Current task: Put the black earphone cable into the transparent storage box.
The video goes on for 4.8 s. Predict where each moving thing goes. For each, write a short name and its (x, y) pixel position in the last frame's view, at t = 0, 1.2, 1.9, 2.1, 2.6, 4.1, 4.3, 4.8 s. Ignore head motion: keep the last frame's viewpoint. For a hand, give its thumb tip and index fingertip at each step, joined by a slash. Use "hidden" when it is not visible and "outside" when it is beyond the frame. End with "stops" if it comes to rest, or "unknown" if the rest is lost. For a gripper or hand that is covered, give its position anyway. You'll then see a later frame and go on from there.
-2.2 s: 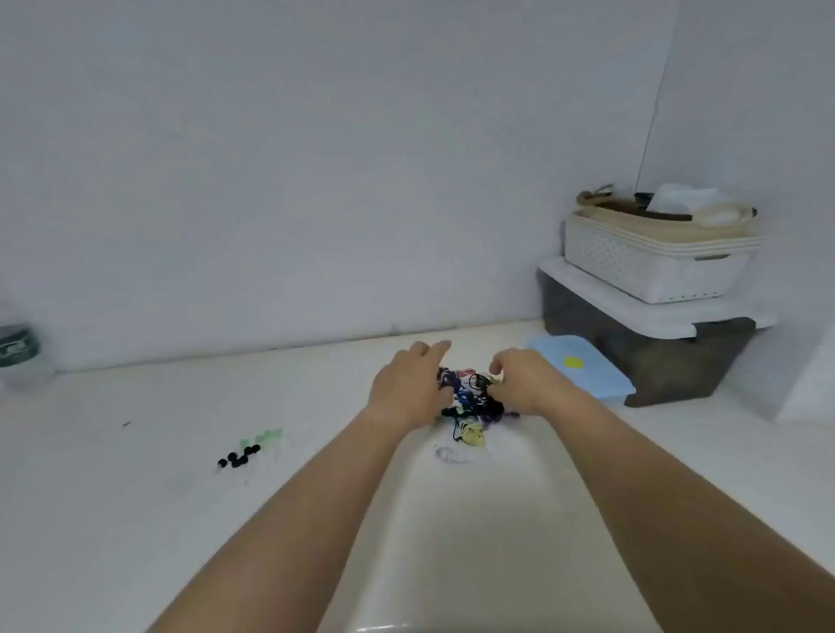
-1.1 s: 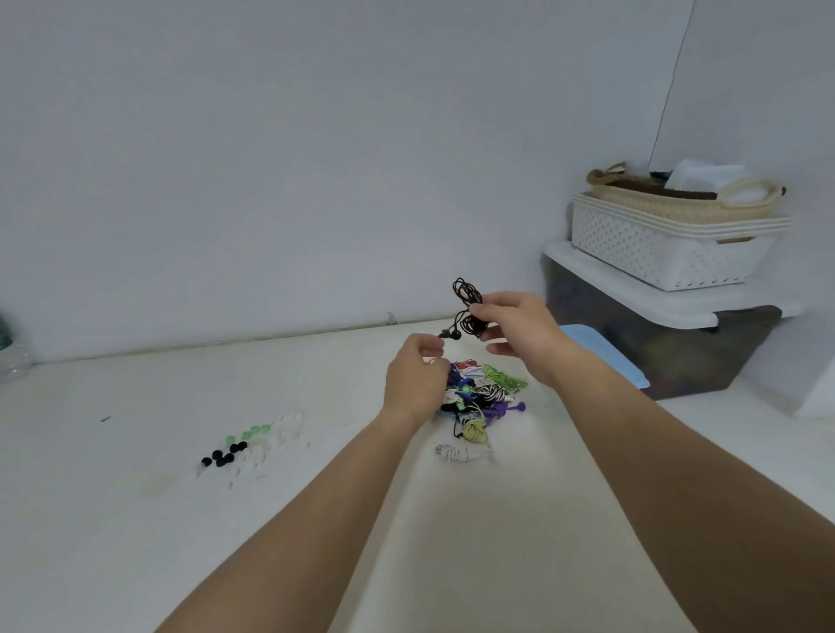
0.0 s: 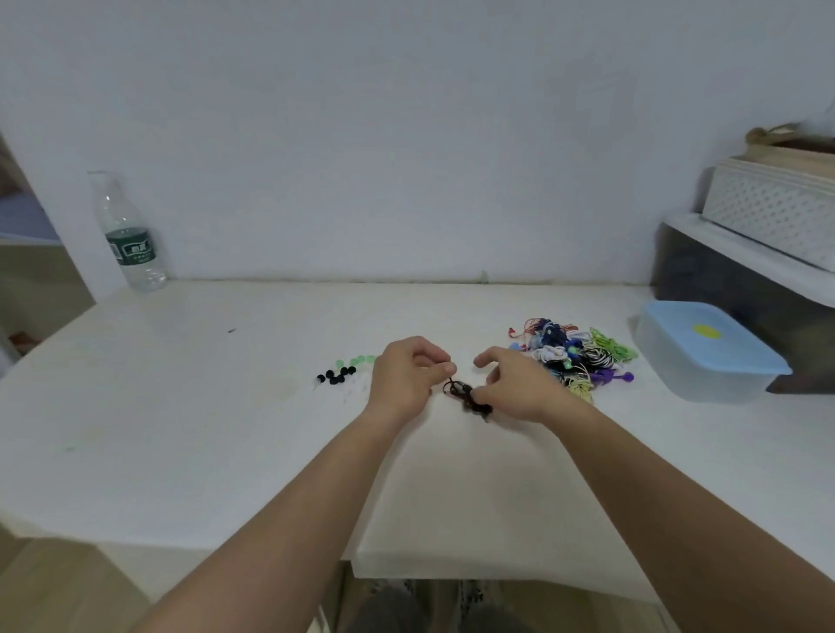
black earphone cable: (470, 398) (428, 376) (441, 378) (440, 379) (436, 374) (429, 371) (428, 372) (430, 378)
left hand: (452, 366)/(446, 363) (344, 369)/(353, 366) (346, 368)/(352, 367) (365, 334)/(366, 330) (410, 331)/(412, 315) (415, 336)/(416, 322) stops
right hand: (475, 393)/(475, 364) (418, 334)/(410, 331) (430, 342)/(423, 340) (428, 342)/(421, 337) (429, 335)/(428, 326) stops

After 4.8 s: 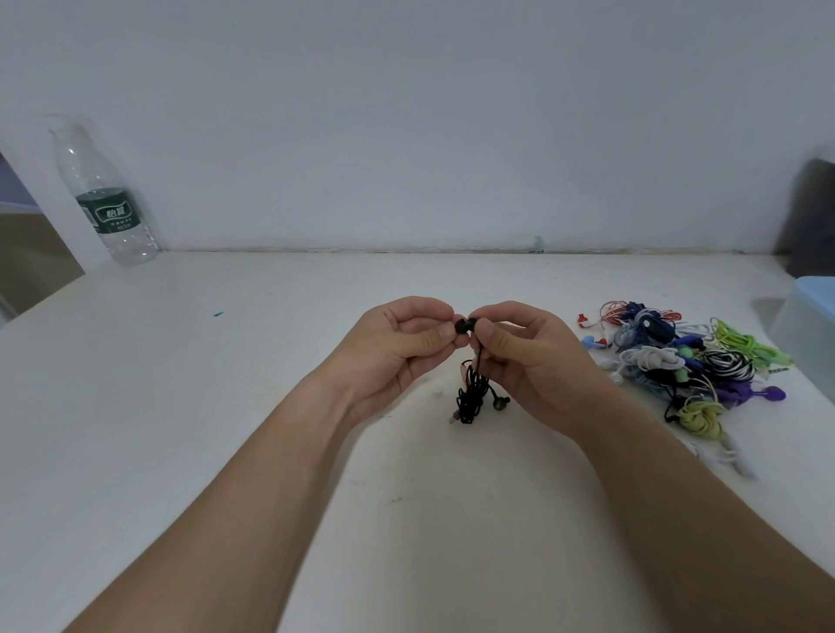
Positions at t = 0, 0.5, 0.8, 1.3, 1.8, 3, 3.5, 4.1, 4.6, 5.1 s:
black earphone cable: (471, 394) (471, 400) (476, 400) (472, 401) (469, 397) (478, 397) (521, 370) (495, 379) (483, 379) (511, 379)
black ear tip: (461, 326) (460, 333) (462, 337) (462, 339) (463, 334) (475, 323) (473, 332) (447, 411) stops
left hand: (451, 335)/(451, 314) (453, 339)/(454, 324) (454, 343)/(453, 329) (454, 343)/(453, 332) (457, 340)/(454, 329) (470, 331)/(469, 320) (474, 336)/(486, 317) (352, 336)/(362, 333) (351, 377)/(363, 371) (434, 339)/(433, 322)
right hand: (475, 331)/(467, 325) (475, 335)/(466, 330) (477, 337)/(470, 330) (477, 340)/(467, 331) (477, 336)/(467, 329) (486, 419)/(519, 409) (514, 349)/(526, 349) (474, 350)/(482, 343) (472, 356)/(479, 351) (488, 343)/(489, 336)

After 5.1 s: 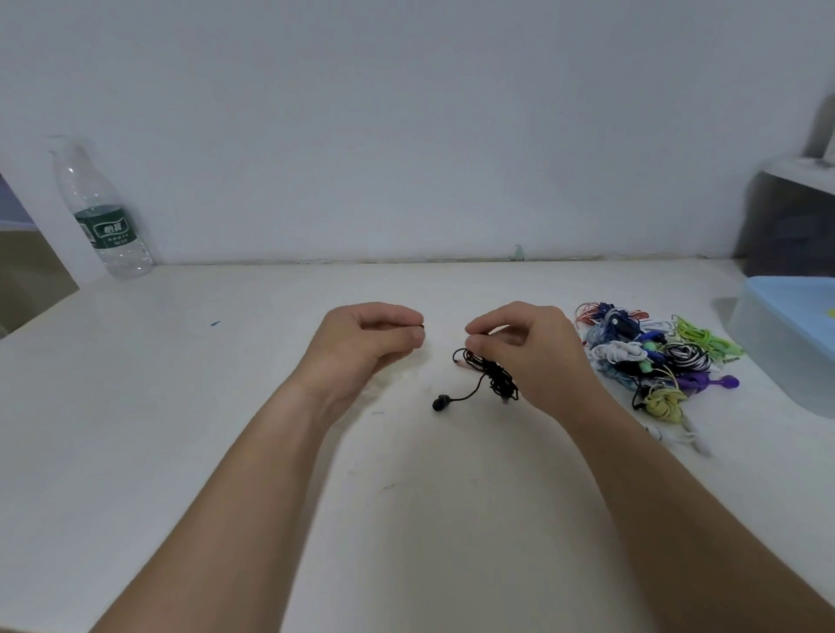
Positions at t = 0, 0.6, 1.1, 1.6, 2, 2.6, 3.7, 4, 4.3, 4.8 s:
black ear tip: (421, 328) (448, 333) (452, 339) (454, 341) (455, 346) (457, 344) (459, 344) (459, 341) (458, 341) (466, 339)
left hand: (421, 338)/(420, 323) (442, 346)/(441, 325) (448, 353)/(446, 332) (446, 350)/(446, 332) (447, 354)/(447, 337) (449, 355)/(449, 335) (450, 354)/(450, 336) (451, 353)/(454, 336) (450, 349)/(449, 337) (460, 347)/(462, 336)
right hand: (470, 341)/(471, 334) (469, 338)/(480, 312) (468, 342)/(478, 320) (469, 347)/(481, 326) (471, 352)/(481, 332) (473, 349)/(481, 329) (469, 347)/(477, 328) (470, 346)/(480, 327) stops

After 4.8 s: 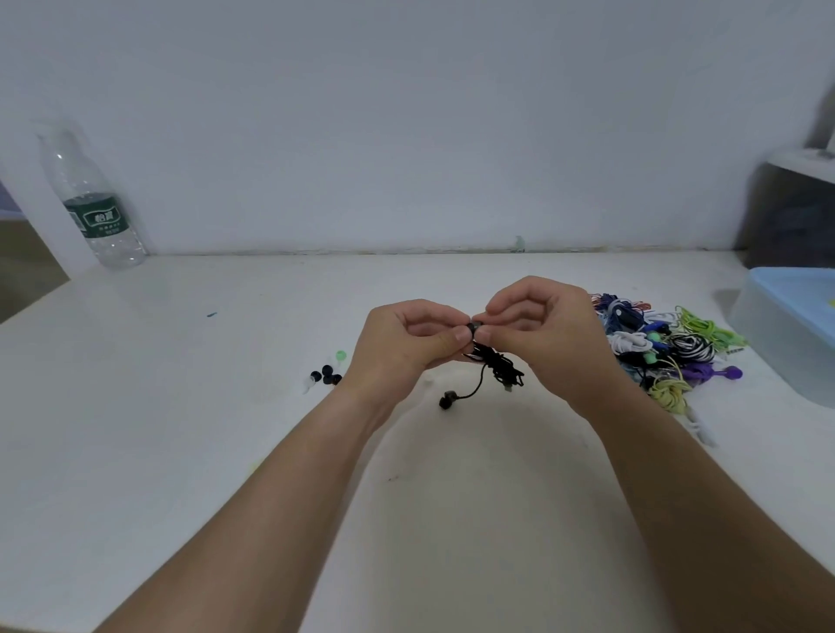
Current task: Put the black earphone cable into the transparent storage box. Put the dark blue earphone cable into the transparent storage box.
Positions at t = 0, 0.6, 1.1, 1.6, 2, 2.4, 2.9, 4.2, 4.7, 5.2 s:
black earphone cable: (498, 364) (488, 343) (576, 279) (679, 312) (737, 325) (747, 369) (739, 374) (819, 347) stops
black ear tip: (445, 403) (451, 402) (556, 354) hidden hidden hidden hidden hidden hidden hidden
black ear tip: (470, 329) (480, 315) (549, 330) hidden hidden hidden hidden hidden hidden hidden
light blue plastic lid: (802, 299) (802, 299) (802, 299) (802, 299) (802, 299) outside outside outside outside outside
left hand: (463, 337)/(466, 326) (473, 316)/(473, 304) (508, 309)/(523, 302) (665, 261)/(719, 293) (801, 284)/(806, 292) (799, 341)/(812, 341) (804, 345)/(809, 343) (806, 326)/(804, 306) (685, 301)/(714, 295) (608, 362)/(620, 321)
right hand: (478, 338)/(490, 315) (470, 361)/(477, 314) (566, 304)/(561, 304) (681, 325)/(672, 321) outside (803, 343)/outside outside outside (814, 310)/(788, 309) (631, 313)/(656, 329)

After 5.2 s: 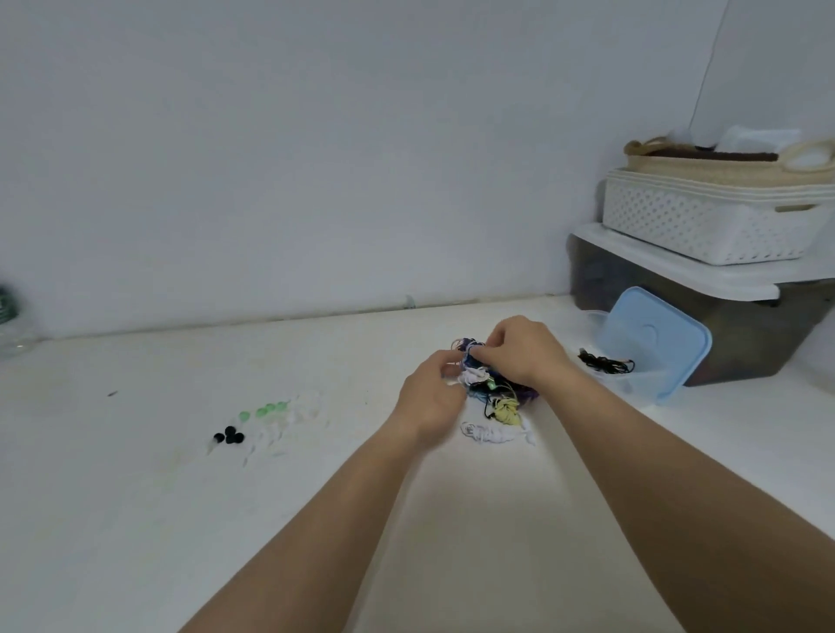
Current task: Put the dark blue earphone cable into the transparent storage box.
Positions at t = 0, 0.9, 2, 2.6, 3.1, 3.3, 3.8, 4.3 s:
dark blue earphone cable: (475, 354) (478, 288) (395, 389) (369, 416) (353, 408) stops
left hand: (458, 391)/(467, 359) (460, 385)/(472, 377) (339, 416)/(349, 399) (344, 369)/(355, 386) (277, 404)/(281, 400) (292, 403)/(300, 404) (328, 424)/(330, 416) (298, 366)/(297, 354)
right hand: (473, 352)/(492, 362) (499, 287)/(497, 288) (408, 384)/(407, 389) (350, 389)/(343, 382) (335, 371)/(328, 366) (341, 379)/(333, 373) (344, 375)/(339, 368) (347, 377)/(337, 367)

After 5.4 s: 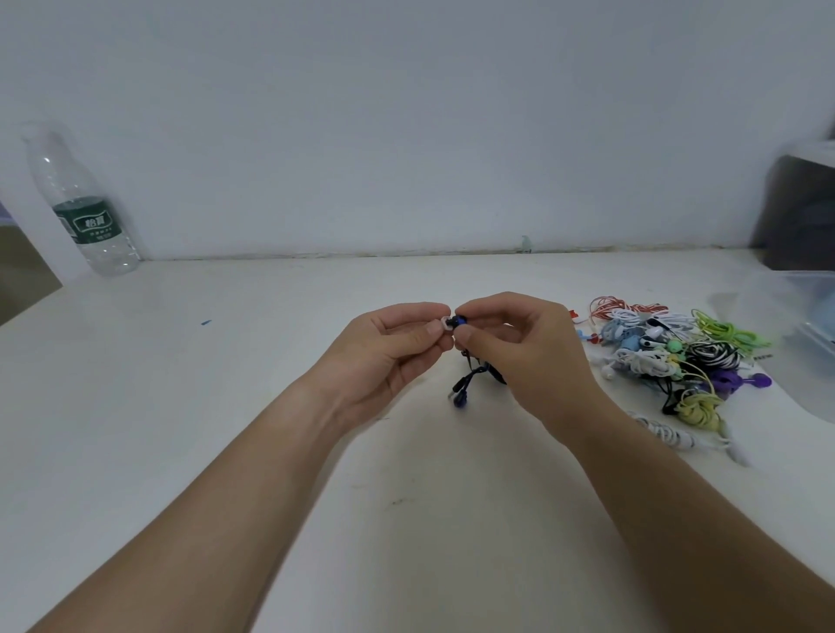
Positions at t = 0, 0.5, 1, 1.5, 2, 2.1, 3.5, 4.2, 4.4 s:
dark blue earphone cable: (480, 371) (485, 371) (488, 377) (489, 377) (489, 377) (488, 377) (489, 378) (504, 374) (504, 371)
white ear tip: (445, 324) (443, 325) (445, 332) (448, 336) (450, 336) (450, 338) (453, 334) (497, 309) (501, 303)
left hand: (440, 328)/(448, 313) (436, 334)/(441, 316) (441, 341)/(446, 320) (442, 343)/(447, 323) (445, 342)/(450, 323) (446, 343)/(450, 323) (448, 341)/(452, 321) (521, 407)/(476, 372) (486, 386)/(482, 378)
right hand: (460, 332)/(459, 315) (461, 334)/(459, 319) (462, 339)/(455, 324) (464, 344)/(455, 328) (466, 344)/(458, 327) (462, 344)/(456, 329) (469, 343)/(460, 326) (496, 314)/(502, 309) (503, 307)/(512, 294)

